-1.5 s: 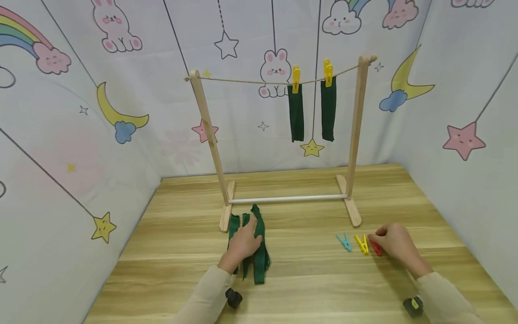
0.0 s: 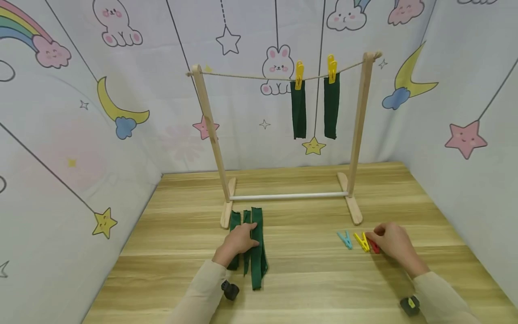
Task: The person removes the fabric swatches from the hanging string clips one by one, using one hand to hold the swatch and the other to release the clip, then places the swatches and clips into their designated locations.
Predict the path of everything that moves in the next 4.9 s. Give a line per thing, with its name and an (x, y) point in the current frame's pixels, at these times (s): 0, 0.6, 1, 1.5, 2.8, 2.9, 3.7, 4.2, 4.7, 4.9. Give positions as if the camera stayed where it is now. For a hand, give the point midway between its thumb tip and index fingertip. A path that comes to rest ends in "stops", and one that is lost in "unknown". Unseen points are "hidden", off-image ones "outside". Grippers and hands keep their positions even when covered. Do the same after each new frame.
left hand: (255, 232) (254, 231) (252, 223) (252, 205) (264, 152) (265, 149) (276, 130) (283, 122) (290, 114) (292, 110)
right hand: (364, 233) (365, 232) (366, 225) (361, 209) (333, 150) (331, 147) (317, 109) (306, 92) (298, 80) (296, 74)

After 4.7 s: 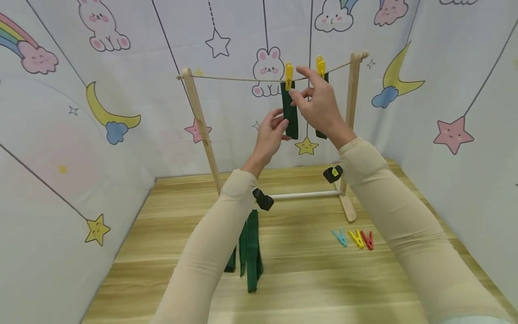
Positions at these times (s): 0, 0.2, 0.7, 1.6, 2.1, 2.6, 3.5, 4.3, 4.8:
dark green fabric swatch: (290, 110) (290, 110) (292, 112) (290, 111) (290, 110) (287, 111) (281, 117) (271, 144) (266, 157)
yellow plastic clothespin: (289, 76) (289, 76) (289, 75) (290, 80) (288, 76) (291, 65) (302, 76) (327, 110) (339, 133)
left hand: (282, 115) (283, 111) (285, 111) (284, 115) (285, 114) (281, 115) (276, 121) (264, 142) (260, 155)
right hand: (288, 81) (285, 75) (284, 70) (284, 76) (283, 71) (285, 61) (295, 74) (320, 109) (332, 130)

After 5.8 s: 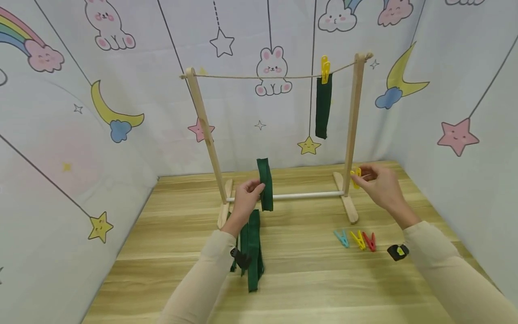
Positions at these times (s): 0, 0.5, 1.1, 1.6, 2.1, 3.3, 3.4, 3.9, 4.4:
dark green fabric swatch: (265, 184) (265, 198) (268, 213) (269, 222) (271, 230) stops
yellow plastic clothespin: (356, 176) (363, 197) (367, 218) (380, 231) (381, 239) stops
left hand: (259, 181) (258, 193) (262, 208) (262, 216) (265, 223) stops
right hand: (349, 172) (354, 192) (358, 211) (371, 224) (373, 230) stops

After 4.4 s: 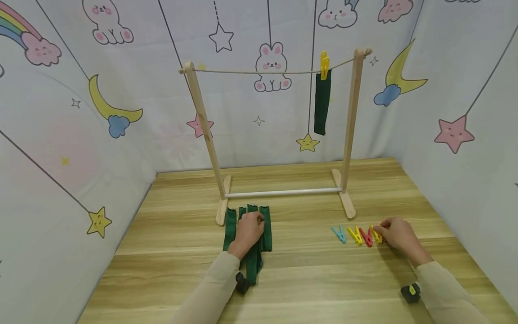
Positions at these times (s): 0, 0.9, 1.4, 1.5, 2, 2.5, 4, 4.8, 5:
left hand: (260, 218) (258, 216) (257, 204) (257, 200) (263, 184) (272, 164) (296, 126) (309, 110) (311, 104)
right hand: (371, 227) (374, 222) (372, 201) (370, 196) (363, 181) (358, 159) (338, 94) (332, 61) (327, 59)

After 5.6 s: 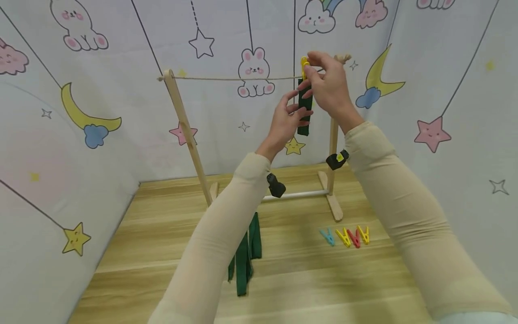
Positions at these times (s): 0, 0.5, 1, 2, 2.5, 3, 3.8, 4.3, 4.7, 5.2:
dark green fabric swatch: (305, 106) (304, 106) (303, 108) (294, 122) (282, 134) (277, 154) (271, 181) (269, 202) (270, 216) (271, 237)
yellow plastic clothespin: (305, 67) (305, 68) (304, 74) (315, 57) (328, 90) (337, 133) (320, 178) (318, 205) (316, 224) (318, 237)
left hand: (297, 100) (297, 102) (297, 104) (287, 116) (277, 129) (271, 147) (265, 171) (261, 187) (261, 200) (262, 219)
right hand: (300, 62) (297, 65) (296, 67) (307, 52) (320, 85) (330, 127) (313, 173) (308, 199) (306, 217) (307, 231)

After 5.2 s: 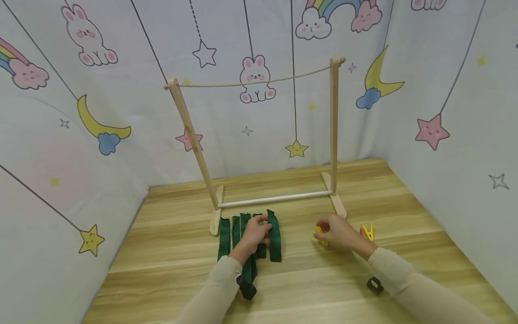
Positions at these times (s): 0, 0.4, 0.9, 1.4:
left hand: (266, 219) (263, 221) (260, 227) (260, 228)

